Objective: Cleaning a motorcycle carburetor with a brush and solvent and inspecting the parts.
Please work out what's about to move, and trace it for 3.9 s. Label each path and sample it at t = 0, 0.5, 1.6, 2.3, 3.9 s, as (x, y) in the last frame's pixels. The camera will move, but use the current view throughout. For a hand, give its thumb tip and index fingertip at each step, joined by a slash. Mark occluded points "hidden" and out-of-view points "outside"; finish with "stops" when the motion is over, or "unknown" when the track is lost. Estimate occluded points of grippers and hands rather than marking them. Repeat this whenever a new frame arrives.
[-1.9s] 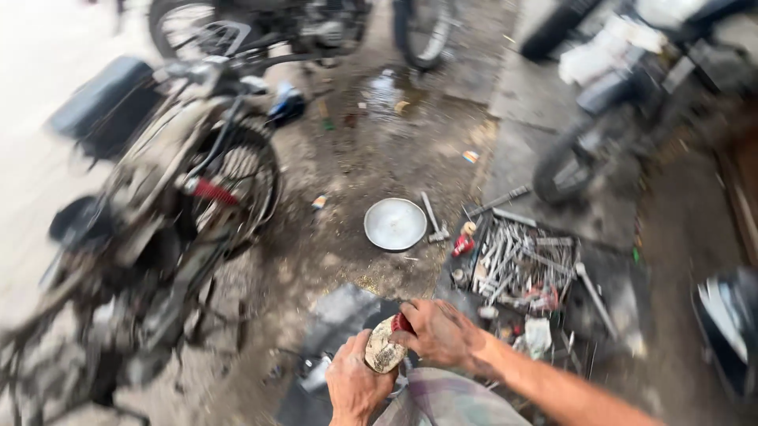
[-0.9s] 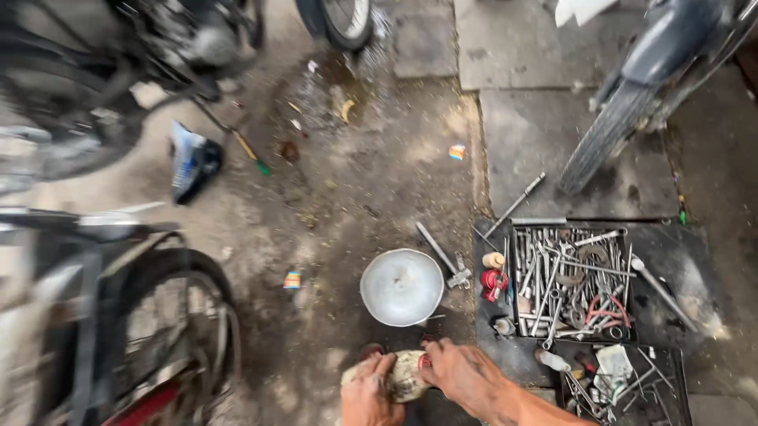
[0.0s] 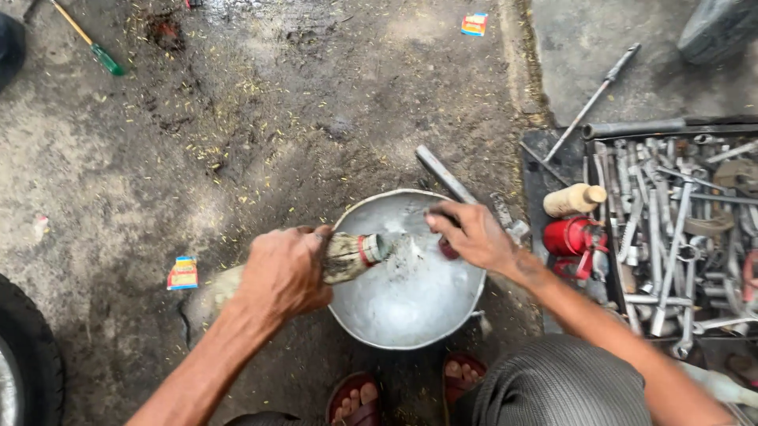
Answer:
dirty plastic solvent bottle: (284, 275) (278, 309) (272, 324) (258, 328) (280, 324)
red bottle cap: (449, 246) (373, 266) (468, 283) (461, 283) (359, 304)
left hand: (314, 277)/(323, 238) (289, 317)/(296, 277) (317, 304)/(307, 286) (309, 312)/(301, 295) (300, 341)/(301, 286)
right hand: (424, 228)/(421, 218) (386, 286)/(357, 274) (466, 304)/(466, 272) (460, 302)/(458, 270) (364, 304)/(380, 293)

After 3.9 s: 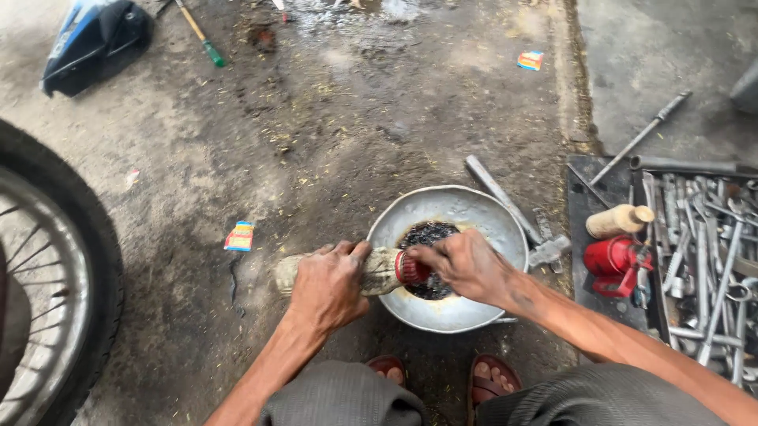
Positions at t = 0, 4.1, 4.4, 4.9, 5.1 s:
dirty plastic solvent bottle: (341, 272) hidden (171, 296) stops
metal carburetor: hidden hidden (454, 260) (440, 270) (423, 263)
left hand: (355, 291)/(365, 242) (542, 188)/(542, 188) (430, 235)/(417, 214) (463, 267)/(438, 246) (437, 254)/(430, 251)
right hand: (420, 263)/(433, 261) outside (745, 418)/(730, 412) outside (635, 296)/(635, 288)

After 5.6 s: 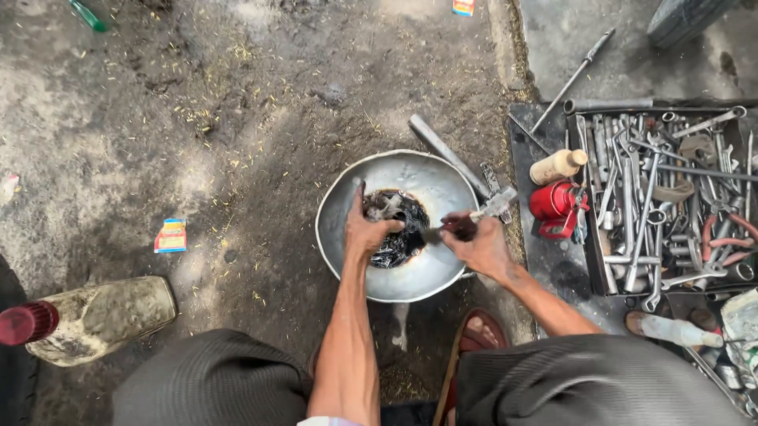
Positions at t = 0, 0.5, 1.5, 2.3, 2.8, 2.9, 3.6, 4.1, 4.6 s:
red-handled paintbrush: (465, 221) (425, 222) (424, 207) (416, 204) (424, 205) (417, 197) (426, 218) (409, 214) (411, 211)
left hand: (396, 226)/(366, 191) (386, 236)/(377, 192) (381, 228)/(390, 204) (377, 219)/(381, 202) (380, 236)/(380, 191) (380, 236)/(378, 194) (364, 202)/(382, 185) (375, 234)/(375, 192) (376, 233)/(376, 190)
right hand: (446, 232)/(448, 221) (419, 220)/(416, 214) (420, 214)/(418, 204) (415, 217)/(423, 213) (418, 209)/(418, 202) (418, 209)/(424, 201) (423, 220)/(421, 218) (410, 221)/(409, 214) (411, 216)/(411, 214)

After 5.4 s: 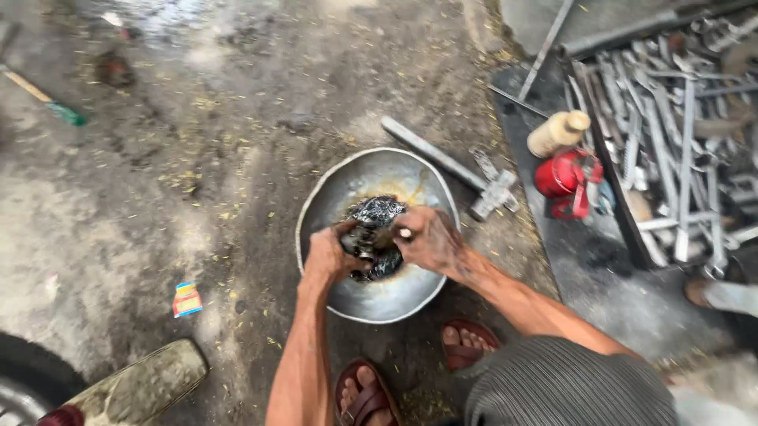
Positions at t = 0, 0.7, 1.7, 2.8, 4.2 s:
metal carburetor: (358, 243) (356, 238) (372, 225) (354, 225) (350, 244)
red-handled paintbrush: (393, 234) (397, 210) (411, 221) (398, 216) (374, 249)
left hand: (364, 264)/(353, 218) (366, 262)/(358, 215) (372, 253)/(360, 214) (375, 245)/(351, 212) (354, 250)/(354, 224)
right hand: (388, 242)/(389, 238) (402, 216)/(400, 211) (410, 228)/(407, 223) (402, 228)/(399, 220) (375, 250)/(373, 243)

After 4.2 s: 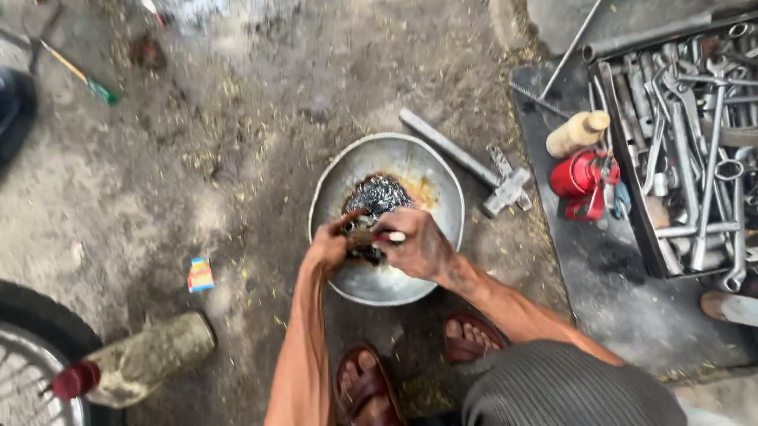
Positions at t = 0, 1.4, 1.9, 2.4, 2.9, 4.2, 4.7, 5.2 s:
metal carburetor: (358, 232) (366, 215) (365, 211) (366, 217) (370, 220) (368, 212) (363, 220) (359, 206)
red-handled paintbrush: (380, 237) (408, 218) (403, 214) (405, 226) (403, 235) (403, 227) (396, 210) (397, 206)
left hand: (361, 238)/(362, 213) (372, 223)/(361, 216) (371, 221)/(360, 216) (371, 221)/(360, 215) (373, 223)/(364, 217) (371, 221)/(362, 213) (358, 227)/(355, 211) (351, 220)/(352, 207)
right hand: (381, 238)/(380, 230) (398, 225)/(399, 219) (400, 223)/(402, 221) (405, 230)/(403, 226) (399, 235)/(397, 232) (403, 236)/(399, 227) (402, 215)/(396, 209) (396, 215)/(395, 207)

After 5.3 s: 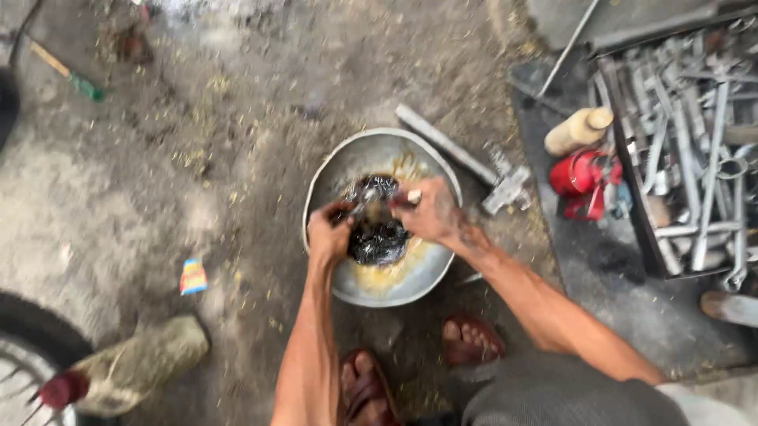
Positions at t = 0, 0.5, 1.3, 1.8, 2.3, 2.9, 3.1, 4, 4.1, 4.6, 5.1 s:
metal carburetor: (360, 207) (351, 205) (356, 206) (362, 204) (357, 206) (366, 221) (361, 218) (369, 214) (375, 220) (366, 235) (376, 237)
red-handled paintbrush: (397, 201) (394, 192) (388, 230) (409, 193) (396, 208) (405, 222) (391, 209) (411, 224) (413, 213) (402, 219) (411, 218)
left hand: (345, 218)/(344, 204) (342, 214)/(343, 200) (347, 215)/(343, 196) (352, 216)/(348, 194) (343, 227)/(345, 201) (343, 234)/(350, 204) (345, 233)/(352, 197) (368, 220)/(354, 226) (376, 227)/(358, 213) (360, 246)/(366, 221) (366, 246)/(356, 196)
right hand: (386, 203)/(385, 195) (388, 202)/(385, 200) (394, 233)/(381, 225) (401, 204)/(396, 197) (392, 216)/(387, 209) (392, 225)/(389, 220) (395, 208)/(390, 203) (415, 228)/(407, 222) (414, 216)/(411, 211) (408, 226)/(398, 218) (420, 219)/(406, 215)

